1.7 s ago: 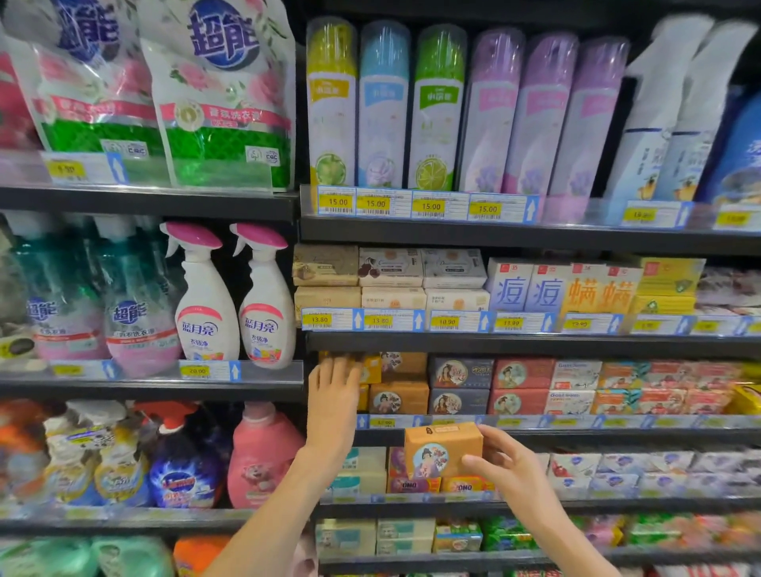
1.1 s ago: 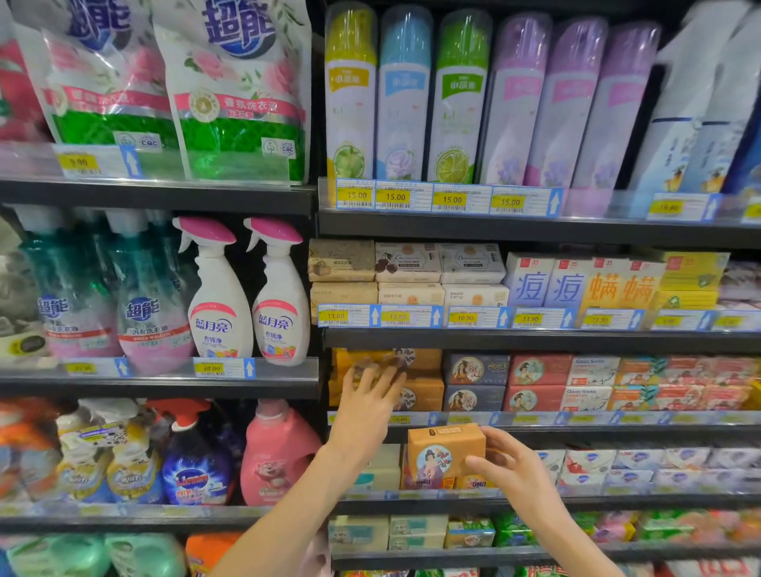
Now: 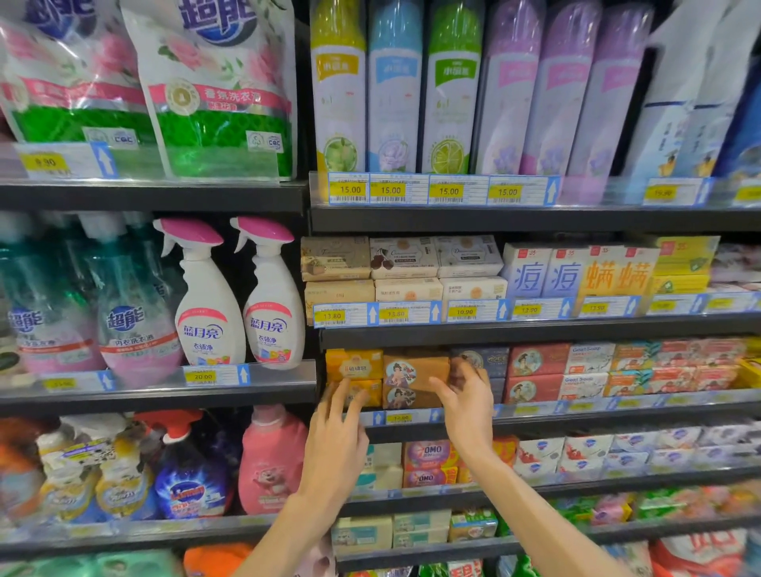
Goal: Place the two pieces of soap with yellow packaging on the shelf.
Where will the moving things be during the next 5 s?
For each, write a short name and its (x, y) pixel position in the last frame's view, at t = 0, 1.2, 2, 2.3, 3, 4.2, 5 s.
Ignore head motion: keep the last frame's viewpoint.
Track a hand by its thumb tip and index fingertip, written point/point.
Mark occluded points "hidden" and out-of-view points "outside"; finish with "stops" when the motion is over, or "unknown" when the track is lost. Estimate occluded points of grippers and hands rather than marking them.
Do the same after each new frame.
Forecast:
left hand: (359, 432)/(362, 396) (365, 436)/(368, 392) (357, 438)/(360, 399) (358, 434)/(350, 400) (366, 425)/(359, 404) (356, 442)/(346, 403) (331, 364)/(329, 352)
right hand: (434, 377)/(444, 363) (399, 410)/(403, 379) (400, 418)/(401, 391) (396, 422)/(400, 396) (406, 422)/(406, 397) (381, 416)/(378, 390) (369, 367)/(383, 355)

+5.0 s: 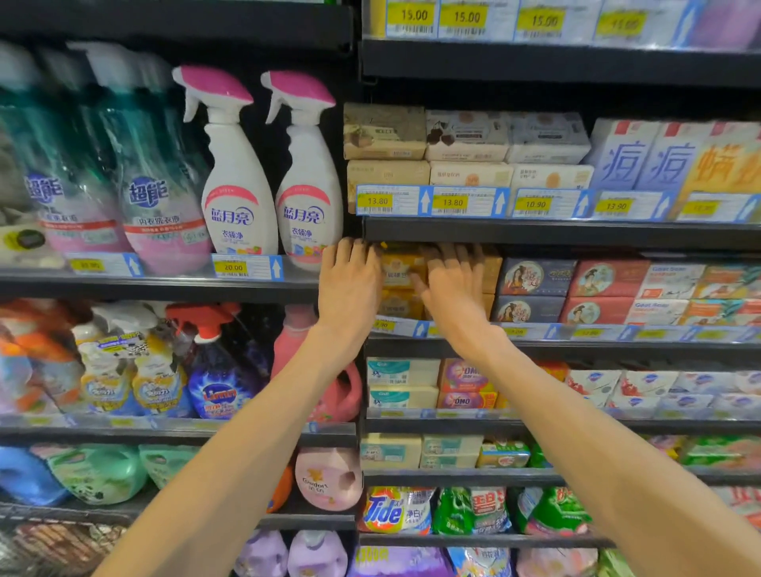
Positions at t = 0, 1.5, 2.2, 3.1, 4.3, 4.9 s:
left hand: (371, 267)/(368, 255) (435, 280)/(436, 246) (455, 330)/(454, 312) (548, 325)/(549, 307) (518, 272)/(509, 251) (511, 272)/(506, 250)
right hand: (413, 273)/(428, 264) (489, 272)/(500, 257) (475, 325)/(470, 307) (615, 304)/(608, 290) (571, 269)/(567, 253) (570, 269)/(565, 256)

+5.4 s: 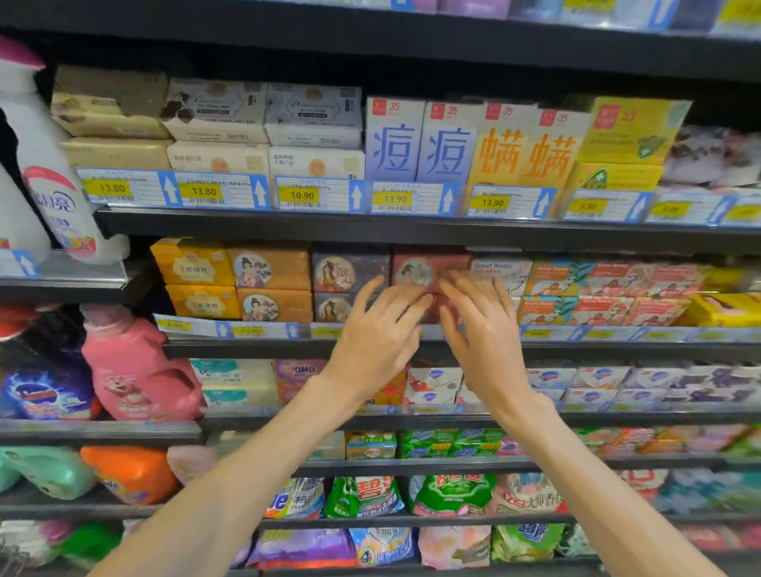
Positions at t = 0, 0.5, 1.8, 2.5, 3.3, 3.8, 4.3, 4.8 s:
left hand: (414, 322)/(424, 296) (416, 312)/(427, 290) (429, 304)/(441, 278) (491, 334)/(499, 293) (479, 278)/(478, 249) (473, 271)/(474, 251) (492, 285)/(500, 262) (548, 330)/(560, 299)
right hand: (449, 305)/(445, 283) (467, 299)/(465, 281) (483, 294)/(484, 276) (526, 316)/(516, 292) (533, 282)/(550, 279) (521, 271)/(525, 259) (546, 279)/(553, 262) (586, 315)/(579, 288)

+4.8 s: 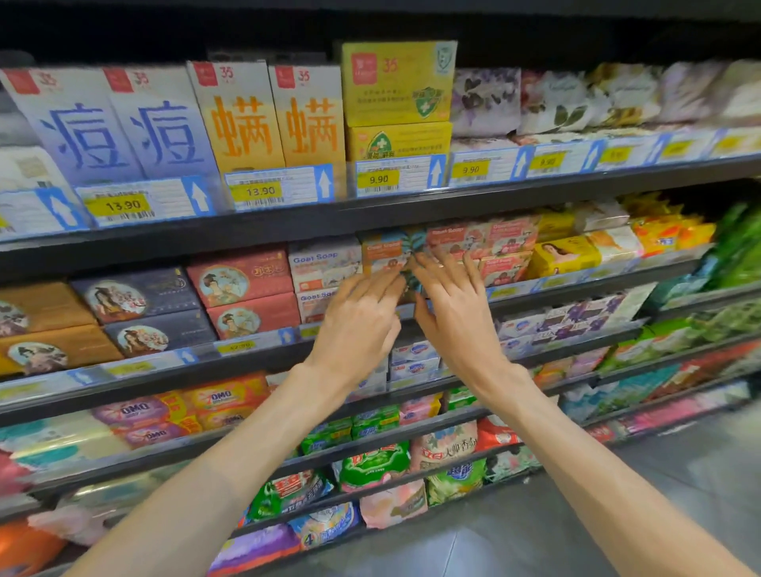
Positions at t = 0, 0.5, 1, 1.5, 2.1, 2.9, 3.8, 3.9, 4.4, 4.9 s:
left hand: (387, 314)/(396, 278) (375, 282)/(387, 257) (361, 256)/(349, 250) (367, 250)/(353, 241) (381, 259)/(372, 237) (462, 302)/(458, 262) (423, 246)/(416, 233) (420, 246)/(421, 223) (430, 243)/(414, 245) (497, 267)/(501, 242)
right hand: (423, 291)/(416, 262) (438, 264)/(435, 246) (417, 243)/(418, 227) (421, 243)/(418, 221) (448, 248)/(456, 234) (494, 274)/(478, 253) (475, 230)/(477, 217) (475, 231)/(478, 218) (474, 233)/(478, 223) (545, 241)/(543, 232)

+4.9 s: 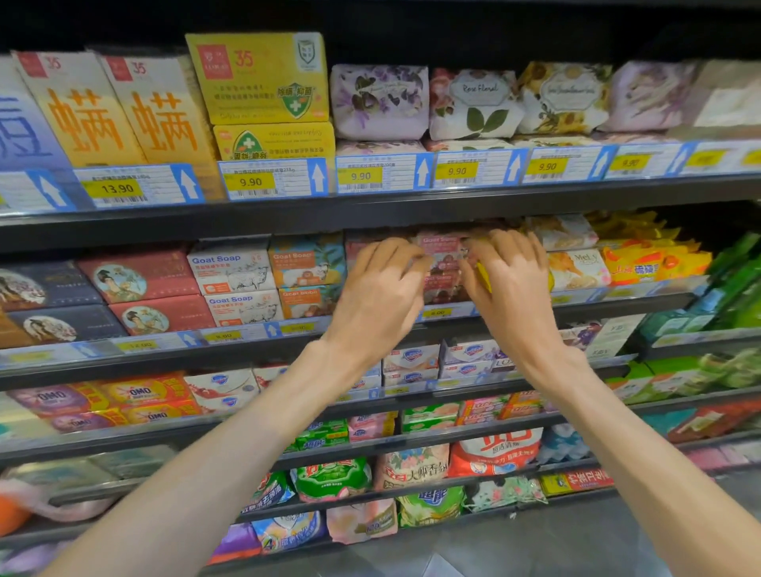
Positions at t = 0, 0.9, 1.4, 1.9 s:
left hand: (414, 284)/(423, 257) (417, 266)/(427, 233) (423, 247)/(409, 255) (427, 247)/(412, 241)
right hand: (472, 259)/(475, 249) (490, 247)/(499, 242) (483, 245)/(492, 243) (487, 251)/(495, 252)

